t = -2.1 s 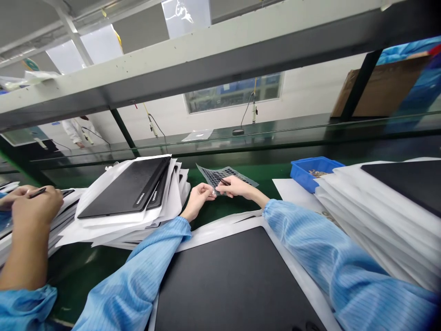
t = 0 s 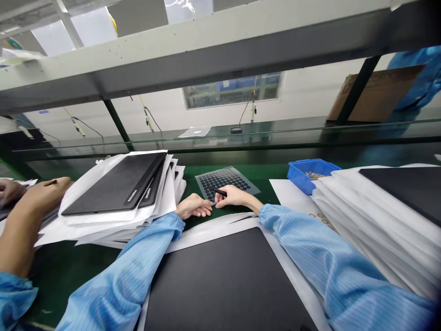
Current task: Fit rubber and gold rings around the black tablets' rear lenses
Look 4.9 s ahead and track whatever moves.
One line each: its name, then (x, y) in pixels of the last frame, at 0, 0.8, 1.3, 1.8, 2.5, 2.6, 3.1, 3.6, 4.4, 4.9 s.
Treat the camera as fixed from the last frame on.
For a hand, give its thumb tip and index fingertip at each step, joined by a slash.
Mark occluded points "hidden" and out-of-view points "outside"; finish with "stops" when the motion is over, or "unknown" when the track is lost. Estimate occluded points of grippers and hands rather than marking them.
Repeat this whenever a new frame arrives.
clear sheet of black rings: (225, 181) (231, 185) (227, 187) (245, 167) (259, 153) (260, 152) (263, 150) (249, 142) (234, 177) (236, 194)
black tweezers: (220, 191) (268, 127) (271, 120) (324, 93) (347, 89) (349, 87) (356, 86) (343, 83) (275, 129) (226, 176)
left hand: (213, 201)/(211, 208) (209, 172)/(204, 172) (209, 173)/(207, 184) (192, 166)/(191, 176) (207, 187)/(214, 189) (208, 187)/(214, 191) (212, 194)/(215, 200) (199, 166)/(196, 168) (218, 191)/(216, 196) (216, 198)/(215, 202)
right hand: (217, 207)/(218, 203) (245, 149)/(246, 149) (247, 142)/(250, 146) (285, 118)/(289, 123) (304, 108)/(310, 112) (304, 108)/(312, 112) (308, 105)/(317, 110) (297, 106)/(306, 112) (262, 140)/(270, 135) (222, 180)/(220, 179)

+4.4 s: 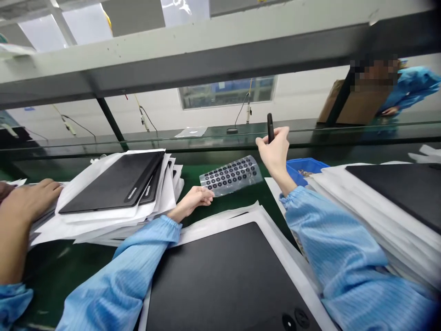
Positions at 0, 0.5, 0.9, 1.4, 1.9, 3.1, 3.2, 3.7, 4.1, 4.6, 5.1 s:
clear sheet of black rings: (232, 176) (234, 192) (233, 184) (235, 184) (236, 184) (237, 185) (238, 184) (231, 183) stops
black tweezers: (270, 130) (223, 174) (218, 187) (215, 187) (217, 186) (218, 184) (216, 185) (217, 185) (229, 181) (243, 175) (244, 167)
left hand: (215, 189)/(214, 194) (214, 196)/(212, 200) (211, 192)/(210, 196) (213, 194)/(212, 198) (216, 197)/(214, 202) (210, 197)/(207, 197) (208, 198)/(208, 193) (209, 207)/(216, 203) stops
right hand: (258, 139)/(265, 135) (219, 178)/(217, 177) (214, 196)/(216, 194) (213, 197)/(211, 196) (213, 194)/(213, 197) (214, 191)/(219, 194) (213, 192)/(219, 195) (216, 189)/(221, 189) (227, 185)/(230, 182) (243, 177)/(247, 175) (244, 173)/(248, 170)

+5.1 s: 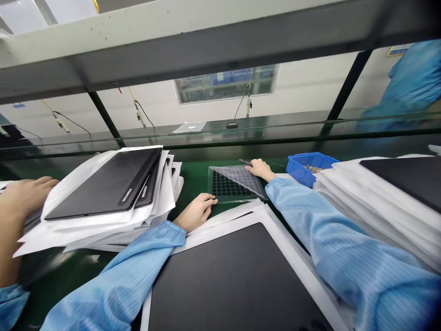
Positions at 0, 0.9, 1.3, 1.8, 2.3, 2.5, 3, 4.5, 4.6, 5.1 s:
black tweezers: (246, 163) (246, 159) (249, 155) (252, 173) (252, 165) (257, 167) (253, 182) (249, 164) (249, 164) (241, 160)
left hand: (211, 206)/(219, 203) (211, 205)/(220, 198) (213, 206)/(220, 200) (262, 210)/(259, 208) (266, 207)/(256, 214) (264, 207)/(254, 214) (266, 209)/(261, 211) (263, 203)/(261, 195) (263, 204)/(261, 195) (249, 186)/(249, 175)
right hand: (246, 168)/(250, 166) (247, 164)/(250, 161) (247, 163)/(250, 163) (253, 181)/(255, 182) (252, 172)/(254, 170) (252, 170)/(253, 170) (248, 187)/(249, 185) (250, 172)/(253, 170) (251, 172)/(253, 169) unknown

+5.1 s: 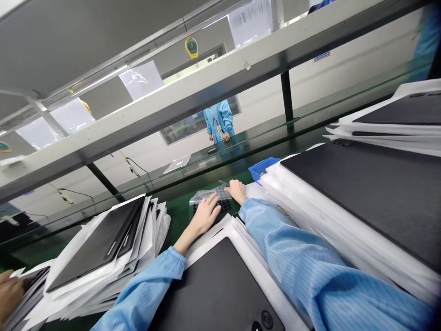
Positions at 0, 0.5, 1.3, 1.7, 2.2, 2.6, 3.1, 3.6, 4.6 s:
black tweezers: (216, 184) (207, 182) (220, 184) (218, 193) (217, 197) (220, 195) (227, 159) (334, 267) (341, 274)
left hand: (220, 206)/(221, 196) (213, 205)/(211, 198) (202, 209)/(202, 203) (203, 212)/(203, 206) (204, 213)/(204, 206) (204, 211)/(204, 205) (195, 201)/(195, 196) (251, 311)/(257, 265) outside/(303, 302)

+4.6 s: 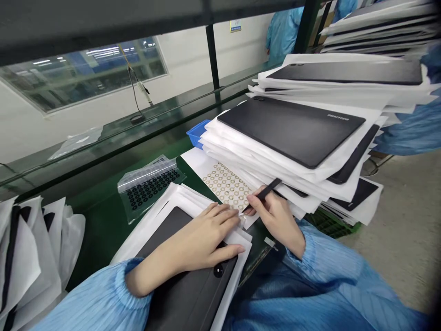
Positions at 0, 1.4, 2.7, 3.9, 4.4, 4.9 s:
black tweezers: (263, 195) (262, 208) (250, 221) (262, 233) (262, 240) (192, 87)
gold ring: hidden (236, 244) (224, 256) (223, 253) (222, 260) (174, 128)
left hand: (244, 254)/(243, 226) (221, 234)/(230, 218) (213, 301)/(227, 274) (211, 285)/(227, 257) (214, 285)/(224, 263) (216, 295)/(222, 275)
right hand: (248, 195)/(250, 201) (251, 207)/(248, 219) (234, 225)/(237, 234) (237, 241)/(236, 242) (235, 254)/(236, 256) (169, 97)/(178, 97)

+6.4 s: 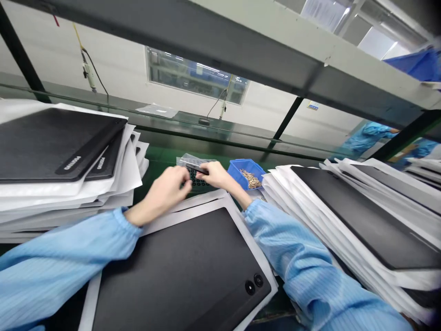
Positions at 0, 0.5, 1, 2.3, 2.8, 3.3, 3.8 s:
clear sheet of black rings: (196, 173) (196, 173) (204, 173) (215, 179) stops
black tweezers: (198, 169) (185, 181) (193, 175) (257, 217) outside outside (266, 258)
black rubber ring: hidden hidden hidden (237, 215) (261, 278) stops
left hand: (191, 185)/(191, 187) (176, 181)/(171, 182) (183, 180)/(178, 183) (212, 191)/(211, 191) (240, 263)/(248, 261) stops
right hand: (199, 175)/(203, 176) (187, 188)/(188, 188) (189, 180)/(190, 183) (243, 216)/(240, 218) (279, 300)/(258, 284) (287, 303)/(260, 292) (259, 281)/(266, 279)

